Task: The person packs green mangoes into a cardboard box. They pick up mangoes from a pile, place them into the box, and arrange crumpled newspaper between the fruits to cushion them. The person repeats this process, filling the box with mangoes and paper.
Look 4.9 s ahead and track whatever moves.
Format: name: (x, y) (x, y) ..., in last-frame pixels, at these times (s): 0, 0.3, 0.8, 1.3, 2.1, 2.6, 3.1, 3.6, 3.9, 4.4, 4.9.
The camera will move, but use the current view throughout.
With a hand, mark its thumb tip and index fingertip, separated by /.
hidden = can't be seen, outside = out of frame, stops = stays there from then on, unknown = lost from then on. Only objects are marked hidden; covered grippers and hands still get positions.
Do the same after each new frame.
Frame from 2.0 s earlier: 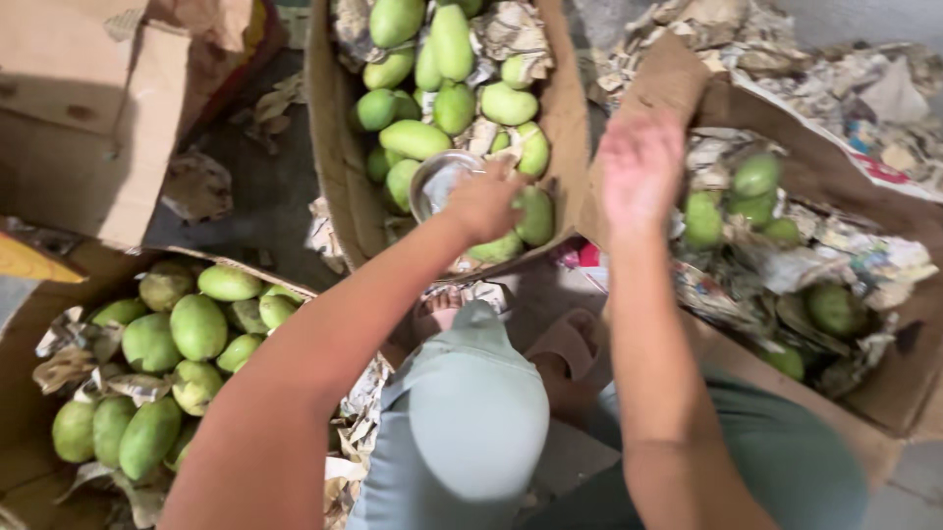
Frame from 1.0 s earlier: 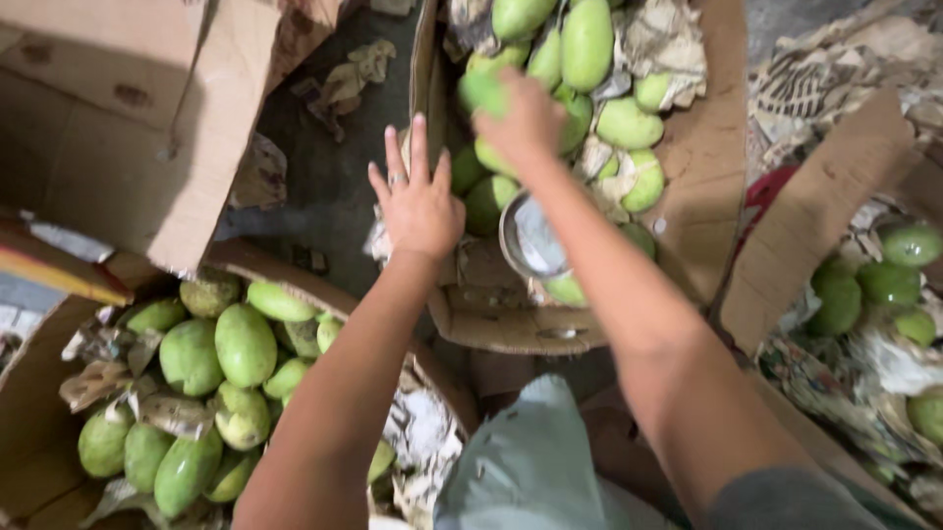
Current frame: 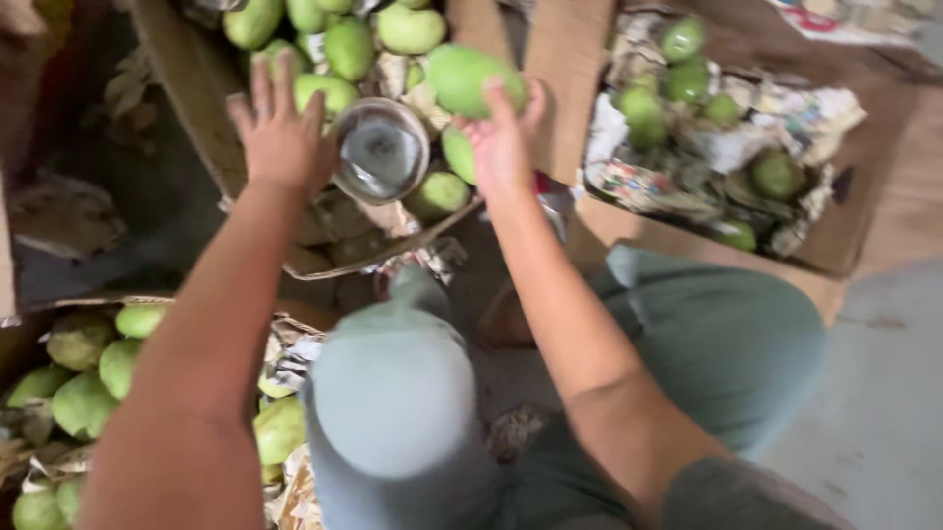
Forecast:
small steel bowl: (379, 150) (379, 150) (379, 150) (379, 150) (379, 150) (379, 150) (379, 150) (379, 150) (379, 150) (397, 157) (391, 151)
oval green mango: (473, 79) (678, 158) (703, 135) stops
light green mango: outside outside outside outside (392, 128) (481, 82) (583, 111) (757, 211) stops
long green mango: (326, 96) (326, 96) (341, 89) (356, 82) (302, 40) (349, 87) (420, 114) (525, 86) (432, 126) (415, 132) (410, 142)
left hand: (325, 136)/(327, 93) (543, 151)/(548, 142) (367, 83)/(362, 73) (359, 97)/(330, 48) (309, 32)/(279, 37) (324, 55)/(360, 96) (406, 89)/(447, 107) (552, 79)/(549, 53) (440, 92)/(449, 94) (331, 155)/(343, 157) (329, 160)/(358, 162)
right hand: (491, 96)/(517, 80) (689, 157)/(671, 145) (460, 40)/(460, 10) outside (404, 151)/(375, 109) (504, 88)/(501, 79) (633, 129)/(589, 104) (708, 187)/(688, 161) (492, 107)/(492, 85) (401, 139)/(408, 89) (400, 167)/(392, 118)

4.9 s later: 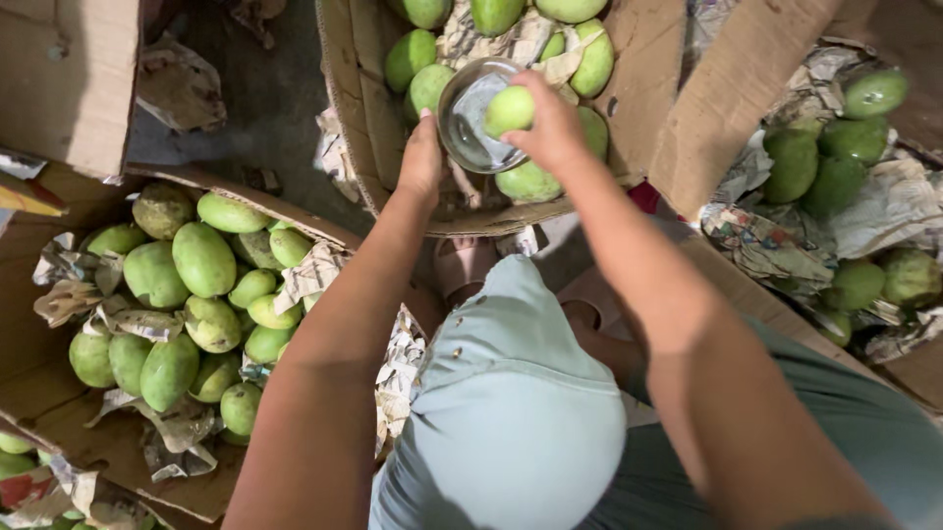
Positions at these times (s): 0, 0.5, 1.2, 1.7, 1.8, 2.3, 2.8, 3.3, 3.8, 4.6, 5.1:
small steel bowl: (486, 116) (522, 131) (528, 111) (528, 111) (521, 122) outside (527, 8) (557, 73) (539, 79) (552, 76) (613, 107)
long green mango: (510, 112) (680, 74) (893, 249) stops
large pale green mango: (591, 135) (591, 135) (591, 135) (591, 135) (591, 135) (591, 135) (559, 136) (599, 47) (567, 62) (654, 53) (828, 188)
plump green mango: (529, 180) (529, 180) (529, 180) (529, 180) (529, 180) (525, 189) (556, 173) (593, 153) stops
left hand: (424, 113)/(451, 120) (558, 54)/(545, 28) (836, 178)/(837, 151) (471, 72)/(463, 68) (471, 97)/(469, 92) (434, 16)/(436, 13) (467, 41)/(473, 24) (509, 92)/(507, 83) (497, 95)/(500, 87) (511, 98)/(506, 91) (805, 167)/(838, 128)
right hand: (499, 142)/(508, 86) (716, 113)/(702, 87) outside (572, 164)/(568, 163) (569, 171)/(566, 170) (544, 211)/(529, 161) (566, 156)/(557, 85) (599, 81)/outside (559, 79)/(536, 59) (740, 70)/(676, 45) (890, 232)/(872, 190)

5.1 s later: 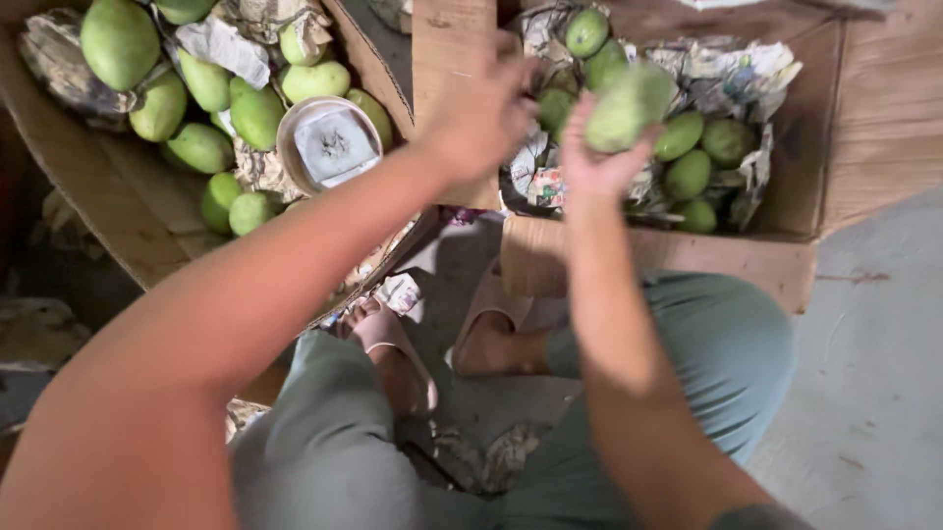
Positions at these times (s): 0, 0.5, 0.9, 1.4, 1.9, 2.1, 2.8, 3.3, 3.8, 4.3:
small steel bowl: (330, 146) (334, 142) (318, 122) (318, 122) (337, 127) (340, 126) (342, 117) (342, 117) (342, 117) (352, 131)
large pale green mango: (629, 106) (740, 46) stops
small green mango: (315, 213) (315, 213) (319, 204) (280, 194) (328, 121) (324, 126) (638, 151) (550, 182) stops
elongated green mango: (253, 213) (253, 213) (253, 213) (253, 213) (253, 213) (253, 213) (253, 213) (265, 204) (271, 158) (319, 113)
left hand: (515, 115)/(522, 72) (347, 83)/(351, 82) (353, 236)/(325, 198) (282, 196)/(275, 188) (292, 136)/(298, 141) (290, 140)/(308, 140) (555, 87)/(561, 64) (283, 164)/(262, 146) (305, 189)/(259, 145) (305, 150)/(287, 137)
right hand: (658, 123)/(630, 96) (427, 110)/(424, 90) (313, 150)/(300, 139) (313, 173)/(317, 163) (348, 129)/(312, 98) (335, 126)/(301, 105) (651, 161)/(624, 140) (332, 136)/(329, 107) (286, 177)/(279, 138) (343, 137)/(324, 90)

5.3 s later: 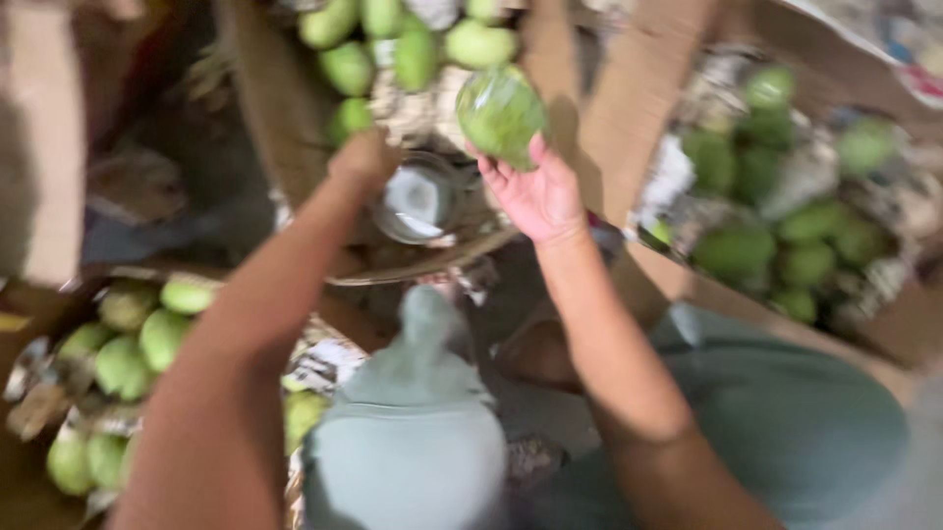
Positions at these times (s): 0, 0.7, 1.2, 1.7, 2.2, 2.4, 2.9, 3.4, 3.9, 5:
small steel bowl: (417, 199) (425, 179) (425, 179) (432, 196) (431, 188) (430, 186) (424, 195) stops
elongated green mango: (501, 115) (908, 214) (939, 166) stops
plump green mango: (511, 168) (511, 168) (511, 168) (493, 182) (432, 155) (433, 185) (446, 136) (716, 212) (729, 205) (729, 205)
bright green mango: (415, 57) (415, 57) (415, 57) (415, 57) (415, 57) (415, 57) (415, 57) (415, 57) (414, 47) (468, 90)
left hand: (400, 150)/(387, 145) (759, 220)/(768, 201) (459, 73)/(454, 74) (389, 161)/(397, 168) (373, 138)/(395, 152) (373, 137)/(395, 150) (351, 106)/(368, 126) (647, 162)/(635, 155) (410, 40)/(404, 44) (401, 146)/(400, 146)
right hand: (544, 138)/(521, 109) (890, 224)/(894, 195) (503, 108)/(494, 105) (486, 203)/(503, 149) (440, 185)/(432, 137) (444, 207)/(422, 168) (456, 114)/(458, 115) (747, 215)/(701, 191) (506, 56)/(497, 40) (473, 70)/(468, 65)

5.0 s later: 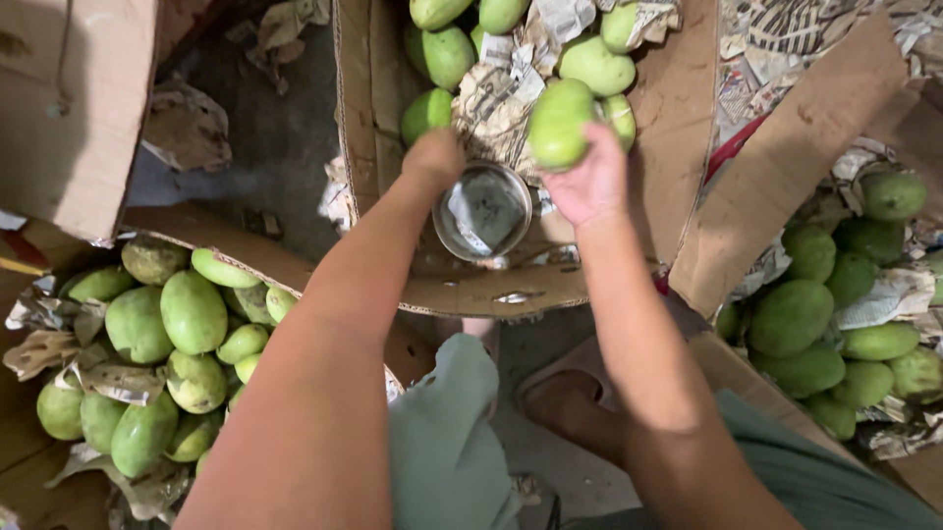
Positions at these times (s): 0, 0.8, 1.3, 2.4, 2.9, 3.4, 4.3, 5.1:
bright green mango: (561, 122) (527, 161) (789, 262) (805, 225) (805, 225) (805, 225) hidden hidden
crumpled newspaper bunch: (494, 110) (494, 110) (494, 110) outside outside outside (732, 23) (849, 201)
blue-printed newspaper scrap: hidden hidden hidden outside hidden hidden outside (462, 87)
large dark green mango: hidden hidden hidden outside hidden hidden (513, 37) (524, 56)
left hand: (457, 147)/(454, 145) (459, 91)/(461, 80) (666, 188)/(689, 182) (482, 40)/outside unknown
right hand: (590, 117)/(574, 99) (510, 191)/(566, 126) (806, 256)/(863, 233) outside (571, 14)/outside (579, 35)/outside (779, 27)/(734, 22) (919, 214)/(856, 201)

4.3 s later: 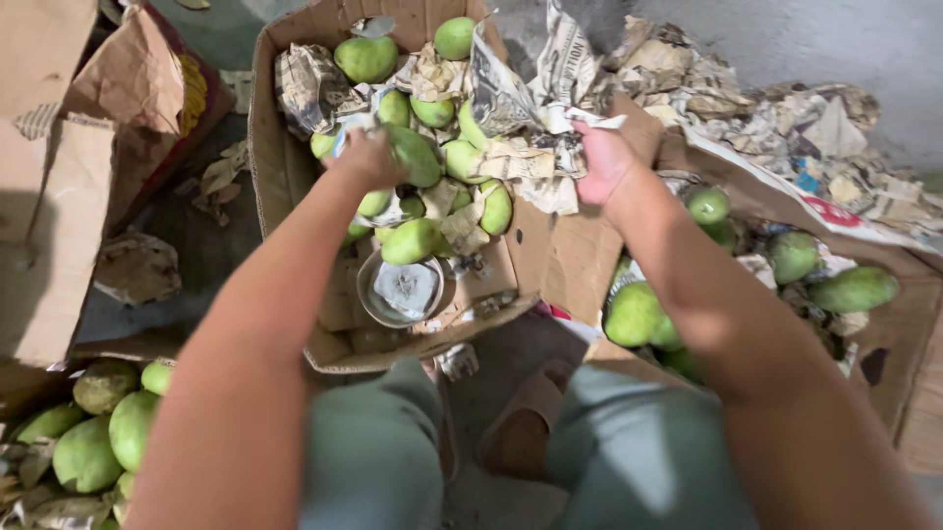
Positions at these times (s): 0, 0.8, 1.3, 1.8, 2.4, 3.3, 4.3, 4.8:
plump green mango: (634, 314) (634, 314) (634, 314) (634, 314) (634, 314) (634, 314) (666, 241) (616, 244)
crumpled newspaper bunch: (538, 118) (576, 188) (617, 163) (594, 152) (644, 163) (711, 286) (737, 290) (737, 290)
blue-printed newspaper scrap: (351, 135) (374, 184) stops
left hand: (413, 169)/(391, 122) (566, 219)/(567, 198) (590, 228)/(595, 185) (612, 227)/(608, 201) (625, 207)/(625, 197) (749, 292)/(742, 289) (597, 248)/(585, 242) (282, 178)/(279, 174)
right hand: (565, 115)/(536, 117) (610, 196)/(581, 198) (640, 235)/(655, 175) (628, 224)/(651, 175) (712, 197)/(708, 177) (796, 281)/(824, 262) (668, 230)/(685, 236) (415, 226)/(417, 224)

